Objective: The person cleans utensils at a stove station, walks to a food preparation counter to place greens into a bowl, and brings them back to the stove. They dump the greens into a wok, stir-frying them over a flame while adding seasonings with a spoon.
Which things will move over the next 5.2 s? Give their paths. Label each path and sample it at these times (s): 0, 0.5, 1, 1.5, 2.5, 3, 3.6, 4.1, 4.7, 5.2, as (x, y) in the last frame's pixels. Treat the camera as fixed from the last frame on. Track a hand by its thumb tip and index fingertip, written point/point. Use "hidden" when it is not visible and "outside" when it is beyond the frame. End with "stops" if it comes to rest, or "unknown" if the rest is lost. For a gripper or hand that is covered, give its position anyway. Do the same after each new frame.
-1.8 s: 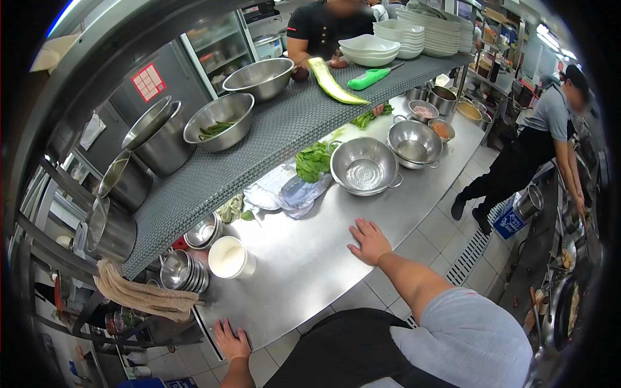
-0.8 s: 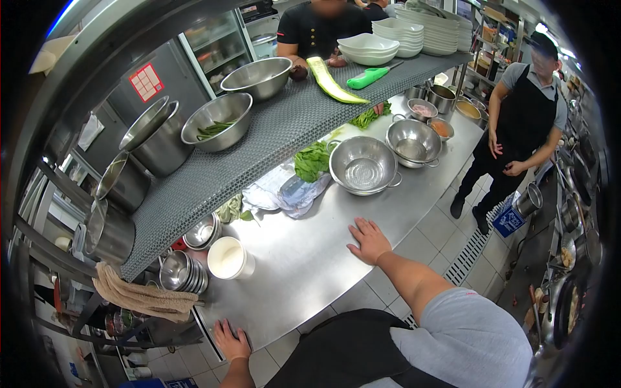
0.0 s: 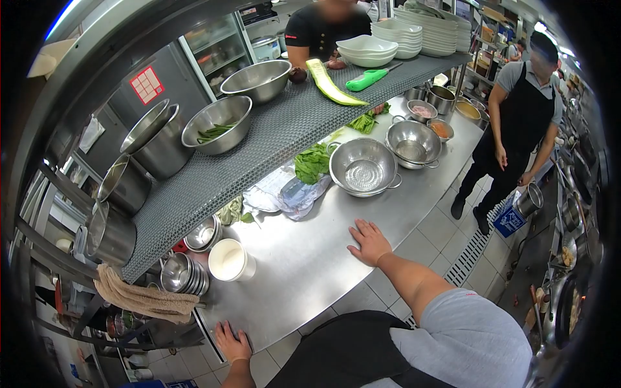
beige towel: (142, 297) (142, 297) (142, 297) (142, 297) (144, 301) (141, 304) (145, 300) (149, 311) (145, 300) (145, 300)
left hand: (241, 333)/(225, 323) (240, 333)/(225, 323) (241, 333)/(225, 323) (230, 330)/(215, 322) (185, 335)/(192, 328) (190, 342)/(198, 338) (183, 317)/(188, 316) (182, 327)/(184, 327) (185, 327)/(187, 329) (179, 330)/(183, 331)
right hand: (350, 247)/(351, 227) (350, 247)/(351, 227) (350, 247)/(351, 227) (349, 252)/(352, 232) (170, 335)/(175, 325) (177, 346)/(182, 333) (366, 124)/(369, 131) (357, 139)/(352, 140) (359, 138)/(349, 129) (356, 150)/(352, 147)

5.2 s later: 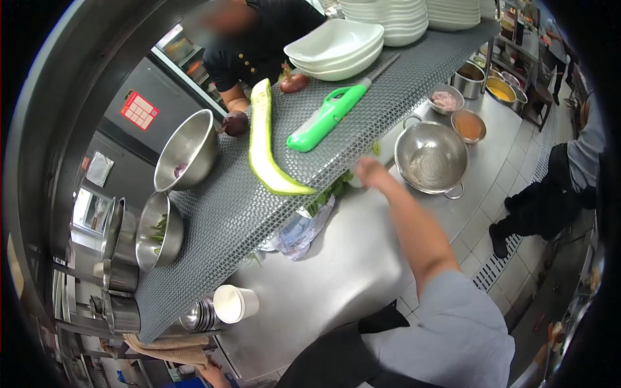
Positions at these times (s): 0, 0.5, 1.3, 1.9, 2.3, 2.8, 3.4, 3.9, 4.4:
left hand: (199, 356)/(203, 356) (246, 351)/(236, 345) (257, 357)/(244, 348) stops
right hand: (357, 172)/(354, 165) (356, 282)/(358, 263) stops

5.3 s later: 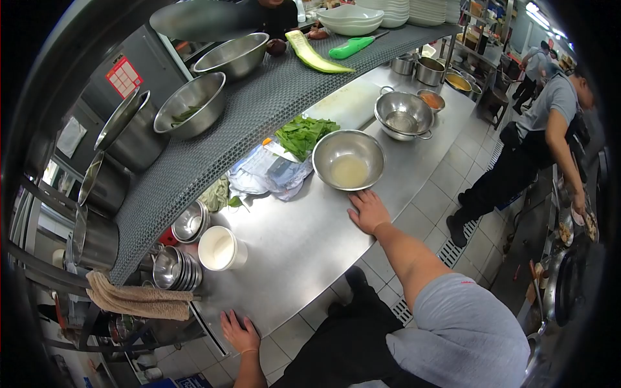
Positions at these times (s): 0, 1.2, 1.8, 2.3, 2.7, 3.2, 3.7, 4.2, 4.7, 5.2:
left hand: (246, 320)/(230, 311) (245, 320)/(230, 312) (245, 321)/(230, 312) (246, 321)/(230, 312) (180, 327)/(161, 328) (139, 299)/(125, 307) (140, 305)/(133, 301) (143, 313)/(148, 299) (159, 344)/(159, 318) (152, 305)/(151, 296)
right hand: (350, 211)/(352, 195) (349, 211)/(350, 195) (349, 210)/(351, 194) (357, 262)/(358, 242) (423, 319)/(426, 314) (404, 299)/(407, 286) (423, 325)/(429, 323) (333, 266)/(335, 250) (163, 333)/(162, 311) (228, 340)/(210, 330)

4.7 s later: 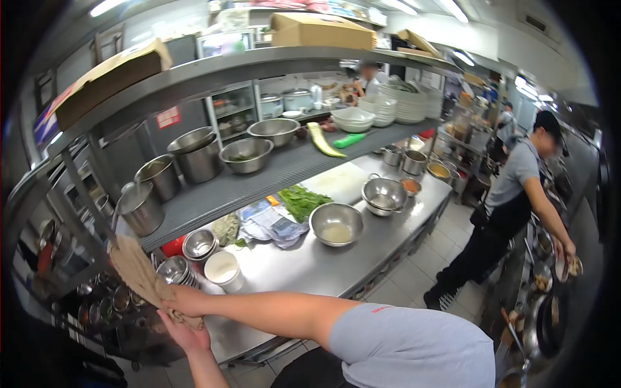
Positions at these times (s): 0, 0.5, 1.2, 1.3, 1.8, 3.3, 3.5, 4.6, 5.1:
beige towel: (147, 278) (150, 266) (147, 276) (144, 278) (146, 279) (136, 282) stops
left hand: (156, 311)/(165, 292) (172, 271)/(169, 269) (172, 284)/(170, 284) (169, 288)/(164, 286) (167, 288)/(162, 285) (155, 304)/(154, 305) (161, 308)/(155, 306) (217, 338)/(200, 327) (215, 338)/(199, 328)
right hand: (163, 303)/(167, 289) (235, 298)/(222, 291) (438, 66)/(439, 59) (436, 63)/(434, 58) (410, 57)/(408, 51) (288, 265)/(289, 250) (294, 298)/(289, 281) stops

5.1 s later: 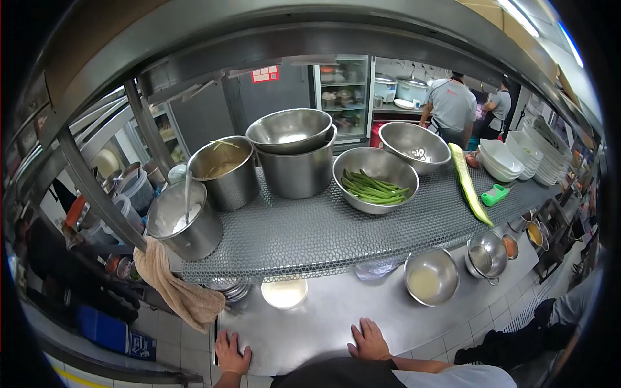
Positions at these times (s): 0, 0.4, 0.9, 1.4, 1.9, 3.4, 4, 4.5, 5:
beige towel: (176, 286) (176, 286) (176, 286) (176, 286) (176, 286) (176, 286) (188, 294) (186, 294) (178, 298)
left hand: (248, 350)/(234, 334) (243, 348)/(227, 334) (237, 345)/(221, 334) (250, 345)/(240, 331) (338, 356)/(341, 334) (230, 345)/(208, 334) (175, 288)/(172, 275) (180, 294)/(188, 281) (189, 324)/(202, 311)
right hand: (350, 345)/(354, 326) (350, 345)/(354, 327) (350, 345)/(354, 326) (352, 343)/(356, 325) (301, 338)/(281, 345) (292, 339)/(286, 340) (293, 348)/(289, 351) (205, 316)/(203, 288) (185, 318)/(185, 319)

